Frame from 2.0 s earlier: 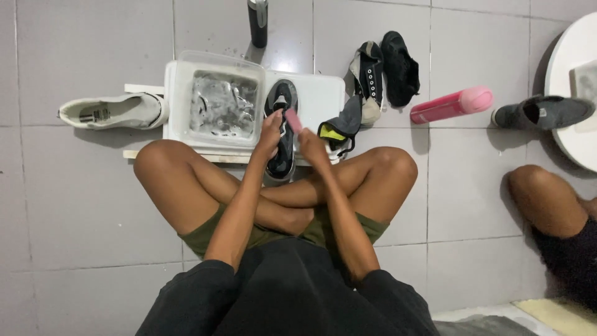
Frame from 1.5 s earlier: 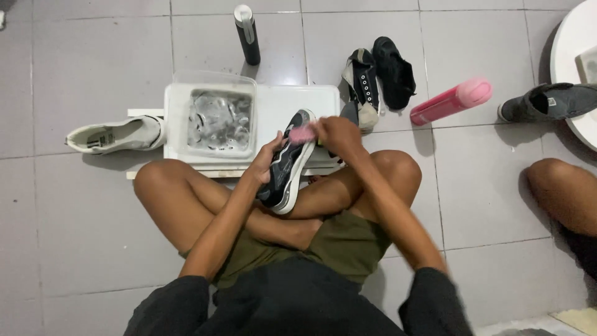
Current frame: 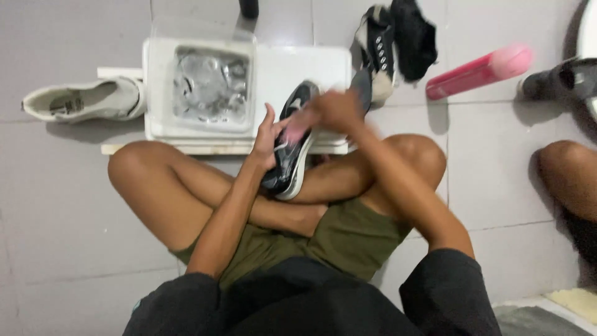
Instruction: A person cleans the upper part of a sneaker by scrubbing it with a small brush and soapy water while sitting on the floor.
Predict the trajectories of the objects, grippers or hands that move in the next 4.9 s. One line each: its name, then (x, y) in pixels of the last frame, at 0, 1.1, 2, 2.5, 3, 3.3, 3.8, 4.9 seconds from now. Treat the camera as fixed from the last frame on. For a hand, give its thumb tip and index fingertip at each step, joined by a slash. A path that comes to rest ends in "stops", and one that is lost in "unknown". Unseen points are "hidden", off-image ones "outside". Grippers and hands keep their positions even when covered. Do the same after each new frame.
small pink scrub brush: (299, 127) (316, 95) (316, 98) (296, 136) (271, 170) (305, 109) (278, 167) (314, 93)
left hand: (265, 103)/(306, 115) (259, 104)/(300, 115) (258, 104)/(300, 115) (259, 109)/(296, 120) (259, 111)/(292, 122) (261, 110)/(296, 121) (257, 112)/(292, 122) (256, 106)/(298, 119)
right hand: (300, 122)/(312, 118) (313, 91)/(331, 94) (312, 96)/(330, 97) (301, 129)/(302, 119) (272, 151)/(281, 142) (300, 99)/(315, 105) (278, 143)/(292, 140) (313, 86)/(324, 94)

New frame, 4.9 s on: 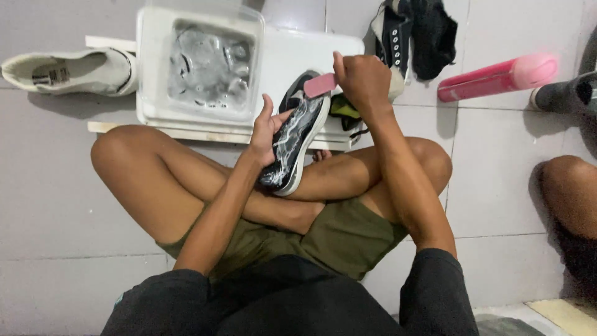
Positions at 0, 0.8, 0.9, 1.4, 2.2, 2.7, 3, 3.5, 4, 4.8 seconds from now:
small pink scrub brush: (324, 84) (303, 116) (327, 92) (306, 119) (331, 91) (305, 124) (319, 100) (326, 94) (313, 102) (323, 90)
right hand: (323, 76)/(334, 86) (313, 90)/(325, 105) (328, 71)/(345, 90) (308, 101)/(321, 100) (336, 85)/(349, 82) (307, 105)/(321, 109) (322, 80)/(338, 97) (330, 83)/(342, 82) (315, 96)/(331, 101) (325, 73)/(339, 89)

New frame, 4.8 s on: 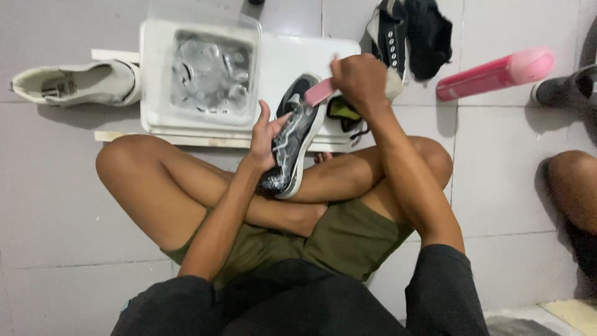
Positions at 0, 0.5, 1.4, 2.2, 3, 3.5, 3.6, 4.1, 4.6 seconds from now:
small pink scrub brush: (323, 91) (323, 91) (316, 97) (314, 109) (300, 145) (310, 107) (317, 109) (302, 121) (289, 155)
left hand: (259, 102)/(305, 115) (263, 103)/(307, 115) (261, 104)/(303, 117) (290, 119)/(293, 122) (280, 127)/(288, 127) stops
right hand: (324, 74)/(338, 90) (324, 77)/(336, 94) (319, 80)/(334, 97) (315, 77)/(330, 95) (305, 116)/(314, 116) (314, 88)/(328, 98) (320, 86)/(332, 93) (306, 99)/(319, 107) (294, 132)/(303, 133)

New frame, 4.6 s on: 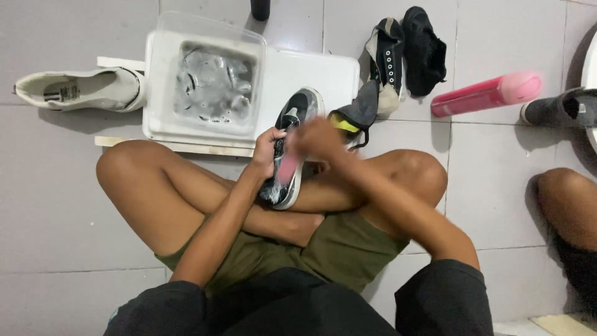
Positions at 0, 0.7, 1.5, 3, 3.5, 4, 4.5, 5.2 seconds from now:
black and grey sneaker with white sole: (291, 149) (287, 157) (286, 154) (280, 163) (281, 169) (291, 156) (295, 152) (296, 149)
small pink scrub brush: (289, 165) (306, 135) (281, 179) (206, 87) (261, 113) (320, 108) (315, 111) (313, 108)
left hand: (279, 139)/(286, 140) (281, 137)/(288, 139) (284, 133)/(286, 140) (295, 154)/(289, 139) (304, 152)/(288, 170) (314, 167)/(310, 148) (319, 173)/(312, 146) (324, 173)/(312, 143)
right hand: (295, 143)/(304, 144) (319, 133)/(324, 120) (290, 151)/(304, 152) (206, 82)/(227, 81) (269, 113)/(285, 113) (324, 105)/(340, 114) (314, 106)/(329, 112) (311, 103)/(325, 107)

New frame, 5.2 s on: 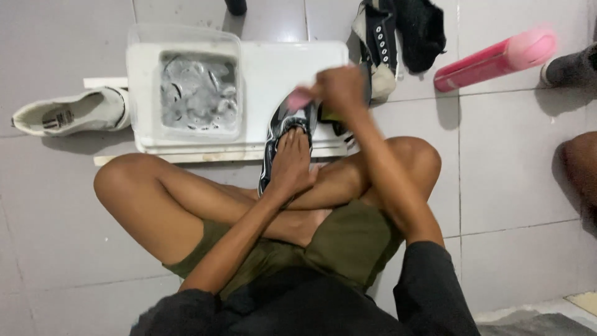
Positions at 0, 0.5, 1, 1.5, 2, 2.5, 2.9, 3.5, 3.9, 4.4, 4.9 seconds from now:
black and grey sneaker with white sole: (288, 144) (285, 149) (286, 159) (286, 147) (285, 150) (282, 155) (280, 154) (282, 152) (285, 148) (283, 146) (290, 157)
small pink scrub brush: (302, 98) (266, 150) (276, 133) (306, 90) (306, 95) (282, 119) (282, 123) (288, 111) (306, 101) (327, 102) (332, 102)
left hand: (321, 165)/(304, 136) (316, 170)/(306, 154) (321, 174)/(306, 143) (319, 173)/(303, 138) (319, 173)/(303, 138) (320, 173)/(303, 138) (321, 175)/(303, 141) (320, 172)/(304, 139) (318, 171)/(302, 139) (317, 165)/(299, 137) (290, 153)/(289, 139)
right hand: (299, 93)/(315, 95) (260, 132)/(279, 126) (273, 121)/(288, 121) (300, 89)/(318, 98) (298, 88)/(320, 91) (276, 108)/(291, 102) (277, 112)/(291, 109) (288, 98)/(298, 103) (306, 95)/(310, 96) (329, 93)/(336, 92) (339, 91)/(343, 90)

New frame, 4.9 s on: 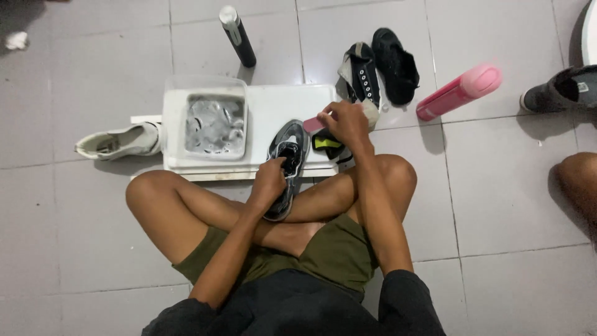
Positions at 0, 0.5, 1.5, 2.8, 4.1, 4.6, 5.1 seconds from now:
black and grey sneaker with white sole: (285, 169) (287, 174) (288, 165) (278, 169) (275, 161) (277, 159) (276, 156)
small pink scrub brush: (316, 123) (311, 133) (294, 163) (214, 127) (289, 149) (296, 154) (297, 165)
left hand: (285, 165)/(285, 155) (290, 164)/(287, 159) (281, 164)/(281, 158) (278, 163)/(285, 159) (258, 152)/(277, 150) (254, 152)/(271, 153) (253, 151)/(271, 150)
right hand: (321, 114)/(325, 114) (316, 126)/(321, 128) (294, 159)/(298, 159) (218, 119)/(221, 118) (297, 128)/(306, 137) (303, 137)/(313, 148) (301, 139)/(309, 147)

